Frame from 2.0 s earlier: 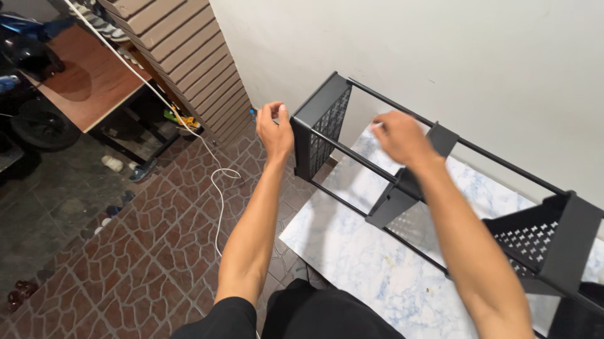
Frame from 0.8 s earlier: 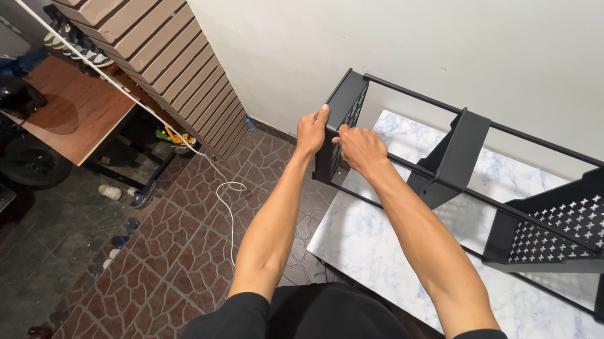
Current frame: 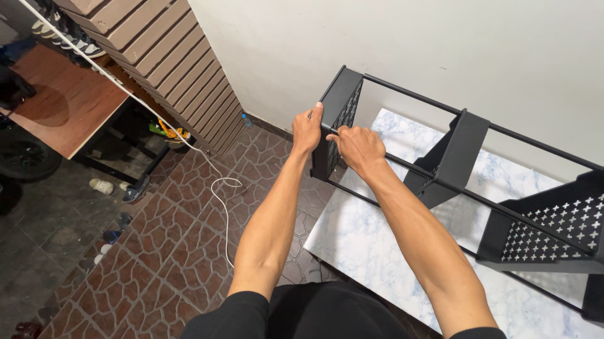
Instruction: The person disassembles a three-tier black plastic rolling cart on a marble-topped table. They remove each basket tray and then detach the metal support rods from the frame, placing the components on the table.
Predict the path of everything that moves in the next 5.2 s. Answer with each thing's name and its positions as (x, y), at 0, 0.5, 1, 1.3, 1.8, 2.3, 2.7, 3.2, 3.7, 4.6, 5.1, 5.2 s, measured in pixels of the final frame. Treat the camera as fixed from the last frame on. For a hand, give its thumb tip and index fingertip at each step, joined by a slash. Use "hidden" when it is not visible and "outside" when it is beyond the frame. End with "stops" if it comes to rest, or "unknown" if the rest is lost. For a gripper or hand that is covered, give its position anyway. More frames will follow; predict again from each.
black rolling cart frame: (491, 196) (490, 195) (493, 195) (493, 193) (520, 197) (527, 196) (520, 214) (510, 216) (512, 206) (499, 204) stops
black perforated basket tray: (337, 120) (337, 120) (337, 117) (337, 115) (338, 114) (340, 118) (338, 134) (343, 142) (351, 134) (341, 145) (339, 148) (337, 151)
left hand: (318, 103)/(316, 122) (319, 104)/(316, 122) (327, 106)/(318, 123) (327, 113)/(324, 121) (331, 127)/(327, 124) (329, 122)/(327, 118) (336, 108)/(330, 114) (348, 104)/(337, 94) (349, 108)/(345, 91) (342, 120)/(337, 102) (340, 126)/(337, 106) (339, 125)/(336, 106)
right hand: (327, 138)/(346, 140) (328, 139)/(350, 139) (345, 138)/(357, 133) (378, 147)/(388, 142) (446, 180)/(466, 175) (461, 174)/(483, 184) (484, 161)/(504, 169) (496, 138)/(503, 151) (494, 128)/(500, 135) (473, 137)/(474, 141) (472, 140)/(477, 133) (452, 141)/(457, 133)

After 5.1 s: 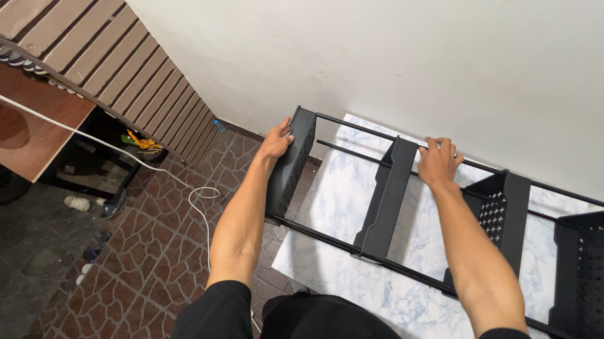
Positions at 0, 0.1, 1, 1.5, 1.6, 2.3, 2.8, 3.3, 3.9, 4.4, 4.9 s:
black rolling cart frame: (451, 212) (449, 214) (447, 224) (441, 232) (441, 231) (437, 226) (435, 226) (437, 224) (440, 227) (440, 227) (456, 237)
black perforated basket tray: (292, 164) (290, 166) (282, 165) (274, 173) (273, 173) (268, 183) (265, 185) (262, 199) (250, 193) (230, 181) (243, 177)
black metal support rod: (321, 235) (321, 235) (312, 241) (301, 251) (300, 251) (302, 253) (300, 255) (297, 257) (297, 259) (295, 263) (302, 264)
left hand: (292, 139)/(288, 119) (291, 139)/(288, 119) (261, 188)/(268, 191) (246, 199)/(247, 208) (245, 201)/(247, 209) (245, 211)/(250, 216) (243, 213)/(246, 221) (238, 215)/(242, 224) (227, 214)/(233, 225) (216, 216)/(220, 226) (244, 231)/(236, 242)
right hand: (421, 149)/(425, 142) (399, 153)/(404, 144) (279, 221)/(273, 214) (255, 235)/(261, 229) (255, 235)/(264, 229) (256, 242)/(271, 238) (254, 244)/(270, 240) (250, 248)/(268, 244) (251, 247)/(272, 242) (253, 254)/(277, 247) (277, 201)/(278, 188)

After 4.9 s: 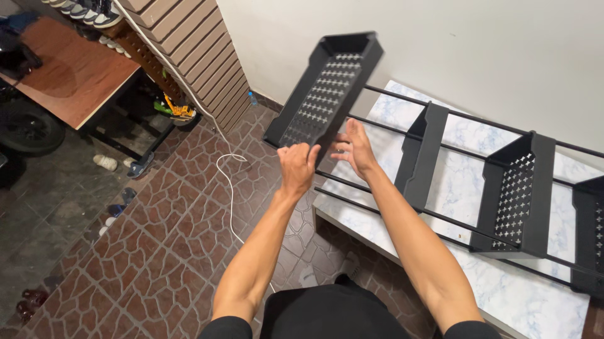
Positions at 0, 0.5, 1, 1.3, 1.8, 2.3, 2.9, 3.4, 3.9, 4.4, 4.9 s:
black perforated basket tray: (326, 94) (365, 108) (369, 120) (347, 132) (337, 128) (352, 116) (413, 61) (427, 58) (424, 75) (421, 83) (416, 109)
left hand: (319, 147)/(309, 157) (335, 169)/(324, 160) (308, 143)/(295, 114) (285, 142)/(278, 110) (275, 126)/(269, 102) (288, 122)/(287, 113) (342, 62)/(348, 53) (364, 50)/(367, 39) (365, 67)/(369, 57) (364, 74)/(366, 67) (367, 95)/(368, 90)
right hand: (352, 121)/(344, 120) (375, 134)/(387, 117) (390, 151)/(391, 135) (440, 144)/(429, 136) (412, 139)/(412, 124) (421, 133)/(421, 123) (478, 86)/(478, 76) (473, 91)/(486, 79) (471, 106)/(484, 90) (469, 113)/(481, 101) (462, 139)/(470, 134)

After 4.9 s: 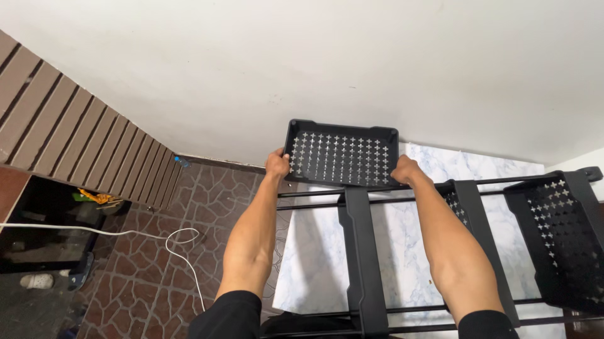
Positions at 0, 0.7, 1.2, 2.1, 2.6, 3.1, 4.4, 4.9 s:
black rolling cart frame: (453, 250) (453, 250) (453, 250) (453, 250) (446, 251) (456, 263) (445, 278) (427, 286)
black metal support rod: (311, 334) (311, 334) (311, 334) (311, 334) (311, 334) (311, 334) (311, 334) outside
left hand: (287, 154)/(286, 146) (290, 160)/(293, 147) (296, 161)/(289, 145) (348, 213)/(335, 198) (358, 235)/(334, 199) (351, 224)/(328, 196) (301, 245)/(299, 230) (227, 298)/(226, 285)
right hand: (395, 175)/(401, 165) (393, 178)/(393, 177) (388, 179)/(393, 171) (455, 186)/(478, 182) (452, 223)/(471, 200) (449, 235)/(478, 202) (350, 243)/(357, 237) (287, 313)/(289, 300)

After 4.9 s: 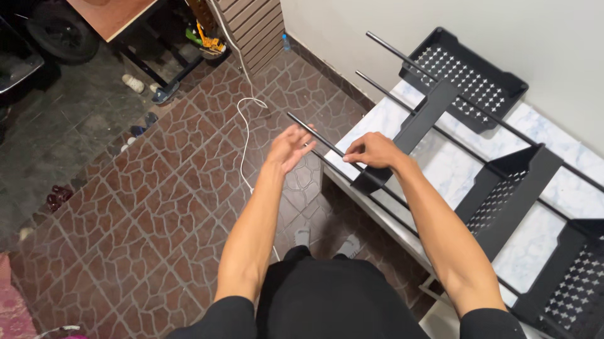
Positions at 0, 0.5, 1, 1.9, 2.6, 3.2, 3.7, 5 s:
left hand: (299, 133)/(300, 127) (310, 135)/(311, 129) (311, 133)/(312, 126) (313, 129)/(312, 123) (313, 128)/(311, 123) (312, 128)/(311, 123) (311, 129)/(310, 123) (307, 134)/(316, 128)

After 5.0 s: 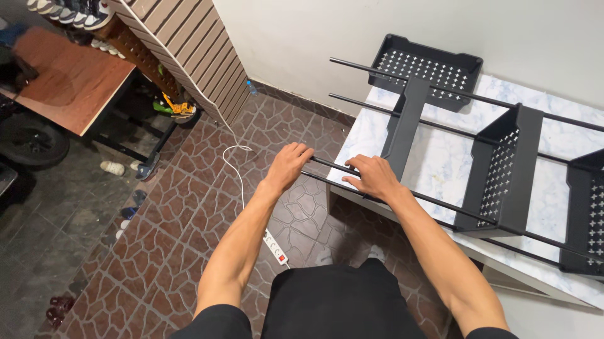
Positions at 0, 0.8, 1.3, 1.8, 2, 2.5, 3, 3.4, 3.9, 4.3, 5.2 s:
black metal support rod: (324, 162) (326, 163) (326, 162) (326, 162) (326, 162) (326, 161) (326, 161) (325, 162) (323, 161) (319, 153) (339, 142)
left hand: (304, 161)/(310, 153) (307, 163)/(314, 156) (309, 163)/(315, 157) (310, 165)/(317, 155) (307, 163)/(316, 156) (311, 165)/(319, 156) (307, 164)/(319, 152) (306, 164)/(318, 155) (304, 163)/(316, 156) (304, 154)/(302, 137) (281, 138)/(287, 132)
right hand: (345, 178)/(349, 167) (344, 177)/(348, 168) (343, 178)/(348, 168) (344, 175)/(347, 170) (344, 179)/(347, 167) (343, 175)/(346, 170) (344, 176)/(345, 168) (343, 178)/(345, 167) (342, 177)/(343, 166) (347, 169)/(347, 165) (389, 148)/(386, 139)

